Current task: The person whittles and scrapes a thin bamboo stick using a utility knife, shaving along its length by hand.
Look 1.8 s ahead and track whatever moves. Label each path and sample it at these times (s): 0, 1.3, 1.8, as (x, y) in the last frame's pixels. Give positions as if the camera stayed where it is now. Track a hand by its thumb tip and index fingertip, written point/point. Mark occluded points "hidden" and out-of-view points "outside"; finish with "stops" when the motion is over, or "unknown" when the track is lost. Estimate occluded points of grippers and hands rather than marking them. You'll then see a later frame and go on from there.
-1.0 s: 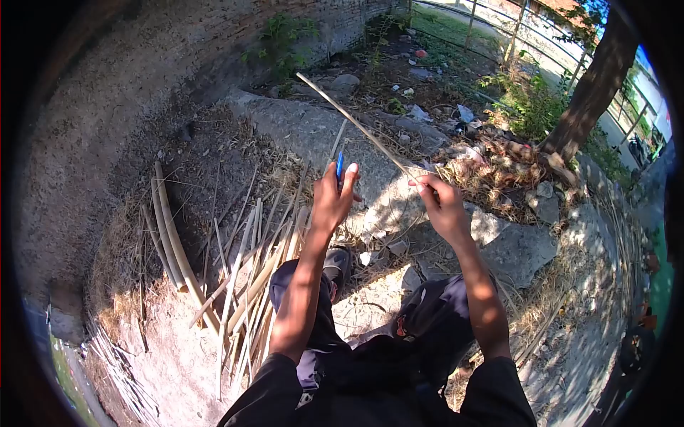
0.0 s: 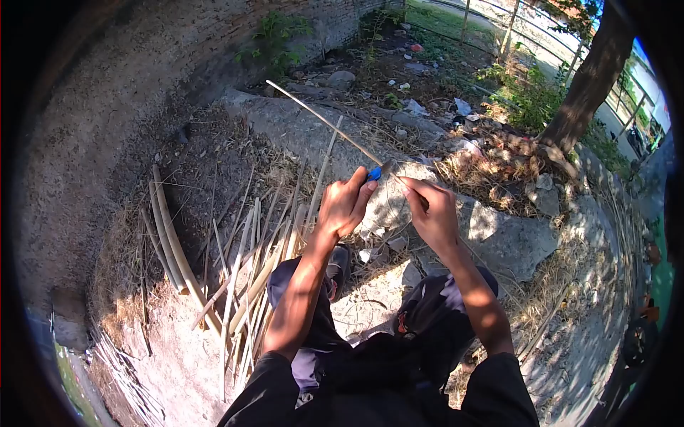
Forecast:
left hand: (375, 182)/(363, 188) (375, 183)/(363, 190) (361, 173)/(359, 170)
right hand: (408, 188)/(404, 177) (402, 193)/(398, 184) (395, 191)/(389, 177)

